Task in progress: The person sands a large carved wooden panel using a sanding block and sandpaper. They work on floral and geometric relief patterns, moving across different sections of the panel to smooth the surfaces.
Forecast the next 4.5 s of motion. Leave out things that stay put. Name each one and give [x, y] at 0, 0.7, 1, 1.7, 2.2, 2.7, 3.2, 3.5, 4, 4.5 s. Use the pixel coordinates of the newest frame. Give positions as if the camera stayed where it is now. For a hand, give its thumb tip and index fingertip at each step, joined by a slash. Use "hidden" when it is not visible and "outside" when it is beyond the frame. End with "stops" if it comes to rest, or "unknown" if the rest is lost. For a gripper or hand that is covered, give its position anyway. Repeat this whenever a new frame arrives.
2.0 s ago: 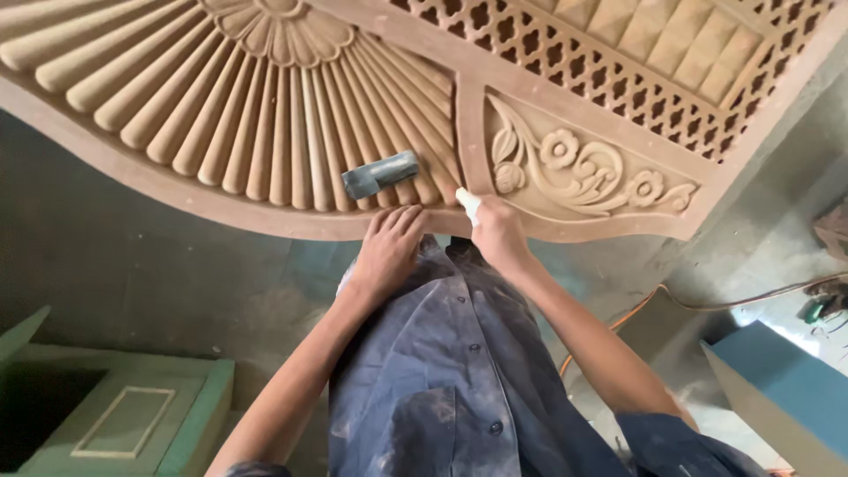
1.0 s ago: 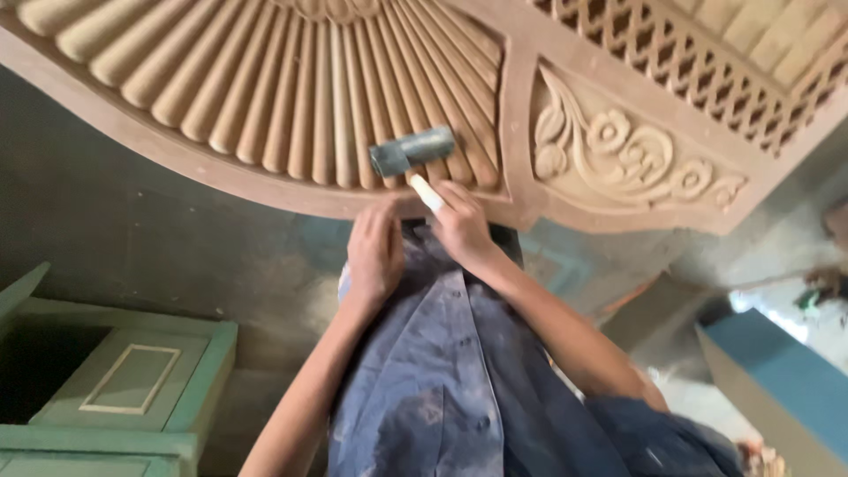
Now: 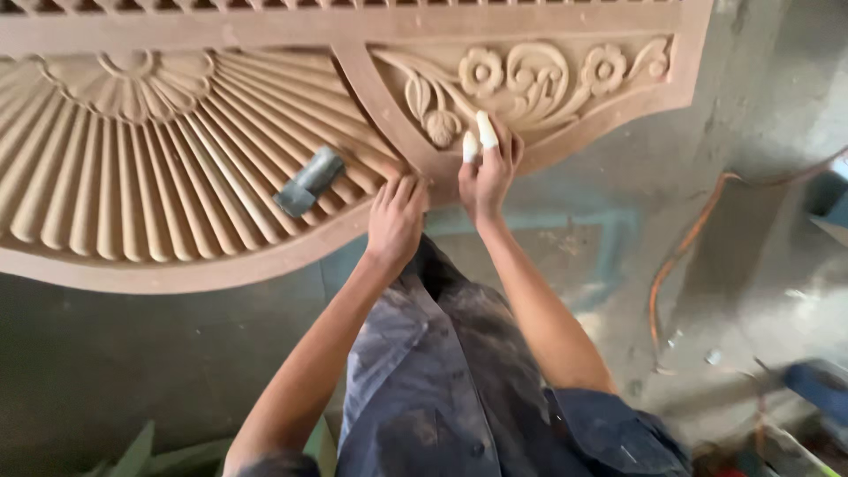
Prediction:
left hand: [418, 205]/[422, 185] [400, 212]/[404, 182] [415, 204]/[415, 174] [351, 217]/[353, 192] [335, 233]/[331, 217] [300, 268]/[296, 247] [199, 283]/[209, 260] [65, 256]/[77, 228] outside/[2, 212] outside
right hand: [472, 140]/[483, 115] [463, 141]/[483, 110] [461, 142]/[481, 110] [461, 126]/[479, 99] [356, 171]/[369, 141] [370, 176]/[380, 147] [392, 167]/[405, 143] [404, 170]/[419, 146] [414, 170]/[429, 148] [415, 170]/[430, 146]

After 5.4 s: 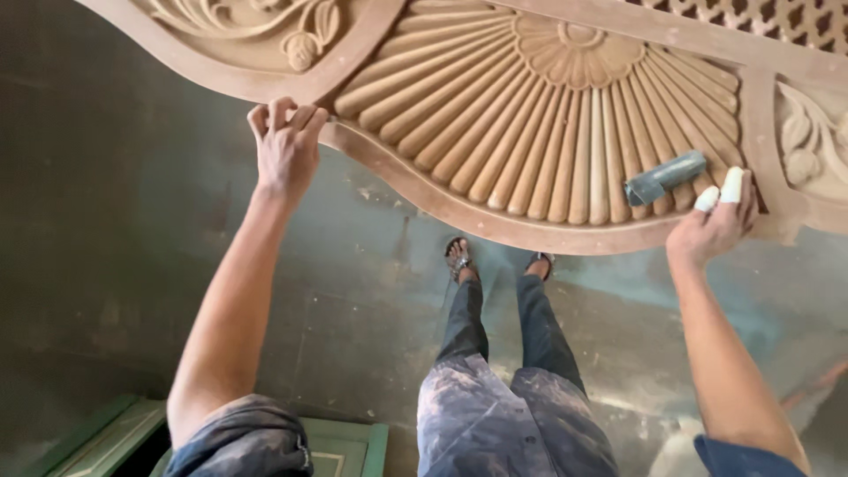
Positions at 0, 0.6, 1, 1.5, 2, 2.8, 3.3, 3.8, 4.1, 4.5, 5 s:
small gray sandpaper piece: hidden hidden hidden hidden hidden hidden hidden hidden hidden [646, 221] [651, 281]
left hand: [307, 125]/[317, 110] [337, 140]/[345, 129] [333, 133]/[339, 121] [413, 209]/[428, 193] [392, 196]/[408, 175] [565, 246]/[579, 224] [608, 243]/[621, 218] [680, 236]/[692, 209] [701, 232]/[700, 226] [641, 233]/[634, 211] [639, 294]/[645, 261]
right hand: [715, 189]/[739, 169] [709, 188]/[734, 170] [712, 189]/[735, 171] [707, 182]/[733, 162] [714, 179]/[739, 160] [717, 174]/[745, 153] [730, 178]/[769, 152] [748, 178]/[789, 155] [776, 181]/[801, 162] [662, 235]/[662, 212] [657, 282]/[668, 255]

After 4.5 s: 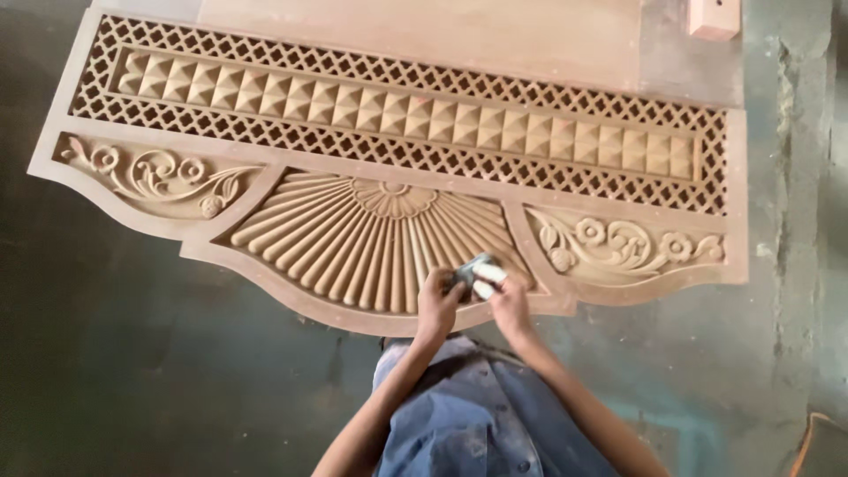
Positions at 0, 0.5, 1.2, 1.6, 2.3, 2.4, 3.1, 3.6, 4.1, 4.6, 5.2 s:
small gray sandpaper piece: [462, 276] [466, 305] hidden hidden hidden hidden [504, 234] [496, 248] [498, 240] hidden hidden
left hand: [459, 282]/[452, 271] [456, 311]/[455, 292] [467, 247]/[464, 244] [460, 251]/[446, 230] [455, 242]/[442, 228] [454, 240]/[440, 227] [469, 248]/[457, 237] [496, 255]/[495, 246] [488, 249]/[481, 242] [469, 240]/[452, 228] [470, 242]/[452, 229]
right hand: [476, 282]/[472, 270] [472, 306]/[473, 289] [511, 240]/[505, 225] [502, 238]/[494, 223] [488, 231]/[477, 214] [498, 234]/[484, 216] [510, 234]/[512, 217] [509, 255]/[500, 244] [507, 244]/[502, 231] [517, 239]/[505, 227] [488, 232]/[477, 219]

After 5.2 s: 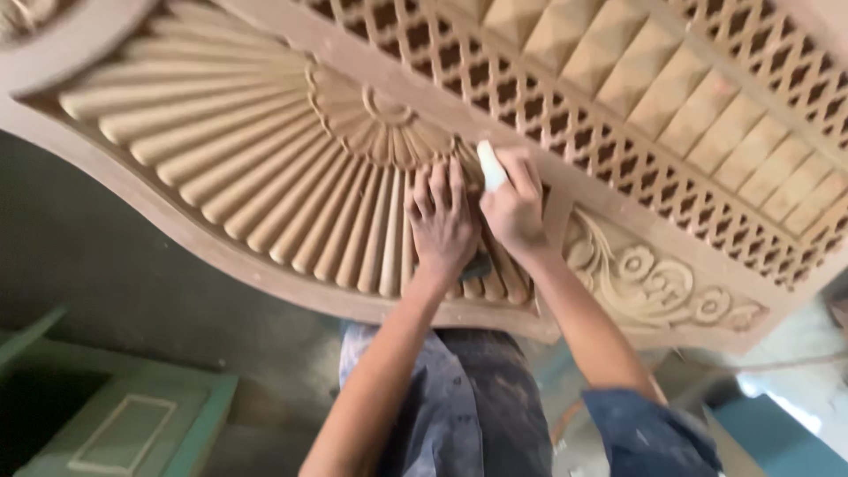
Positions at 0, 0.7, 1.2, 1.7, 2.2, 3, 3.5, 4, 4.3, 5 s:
small gray sandpaper piece: hidden hidden hidden hidden hidden hidden hidden [559, 234] [562, 242] [547, 272]
left hand: [467, 188]/[451, 157] [467, 184]/[451, 152] [461, 193]/[448, 157] [462, 198]/[450, 158] [460, 197]/[450, 161] [457, 194]/[445, 159] [452, 190]/[443, 156] [448, 188]/[437, 148] [481, 185]/[459, 158] [532, 273]/[532, 276]
right hand: [502, 191]/[497, 166] [499, 186]/[495, 169] [506, 193]/[503, 180] [522, 219]/[515, 197] [487, 189]/[479, 171] [480, 178]/[473, 154] [482, 181]/[474, 156] [556, 245]/[567, 224] [556, 253]/[577, 227] [542, 285]/[550, 246]

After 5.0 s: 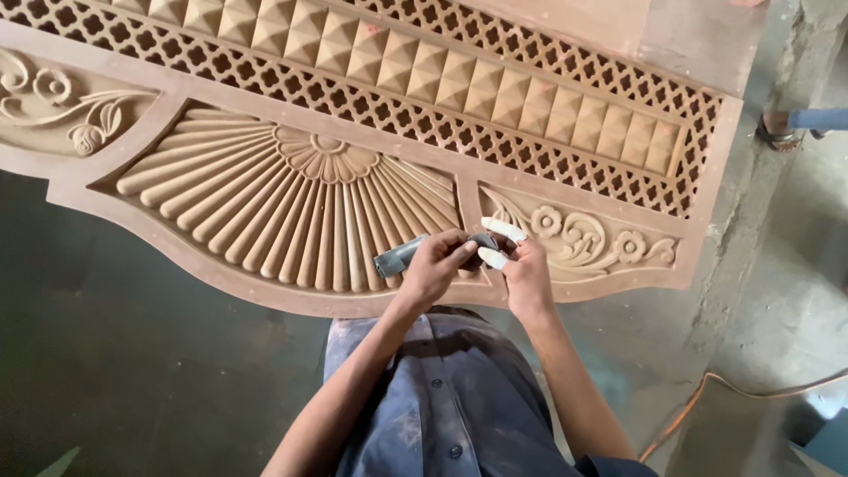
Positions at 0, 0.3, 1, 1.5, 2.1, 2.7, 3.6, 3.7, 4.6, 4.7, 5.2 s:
large folded gray sandpaper: [404, 256] [404, 256] [404, 256] [404, 256] [404, 256] [404, 256] [404, 256] [404, 256] [418, 266] [426, 268] [420, 291]
small gray sandpaper piece: [485, 242] [461, 237] hidden hidden hidden hidden hidden hidden [552, 165] [622, 166] [622, 166]
left hand: [474, 244]/[477, 252] [456, 237]/[460, 245] [406, 194]/[387, 177] [404, 207]/[387, 170] [404, 212]/[389, 174] [405, 205]/[388, 174] [412, 209]/[392, 180] [414, 218]/[394, 184] [410, 255]/[412, 240] [411, 255]/[411, 250] [403, 278]/[422, 275]
right hand: [482, 252]/[482, 222] [468, 247]/[466, 236] [445, 197]/[441, 187] [441, 195]/[433, 180] [467, 205]/[469, 199] [458, 188]/[450, 175] [491, 222]/[480, 203] [507, 227]/[500, 206] [569, 184]/[565, 169] [604, 190]/[601, 174] [449, 291]/[449, 274]

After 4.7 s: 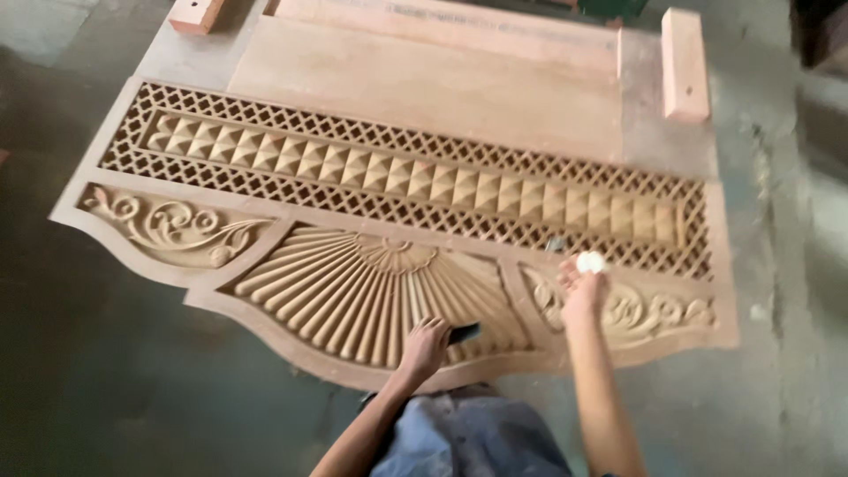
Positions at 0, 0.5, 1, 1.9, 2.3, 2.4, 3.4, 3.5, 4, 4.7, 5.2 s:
large folded gray sandpaper: [458, 334] [452, 331] [478, 368] [529, 349] [547, 355] [542, 360] [507, 300] [504, 295] [520, 300] [512, 288] [537, 303]
left hand: [447, 331]/[447, 329] [442, 339]/[456, 338] [469, 382]/[472, 387] [548, 351]/[560, 373] [537, 340]/[540, 338] [541, 342]/[539, 336] [512, 285]/[507, 272] stops
right hand: [588, 268]/[582, 257] [477, 348]/[476, 337] [479, 376]/[480, 373] [577, 365]/[575, 339] [563, 346]/[561, 336] [559, 345]/[556, 335] [538, 286]/[533, 269] [532, 290]/[528, 275] [539, 287]/[531, 271] [538, 284]/[529, 272] [545, 293]/[538, 273]

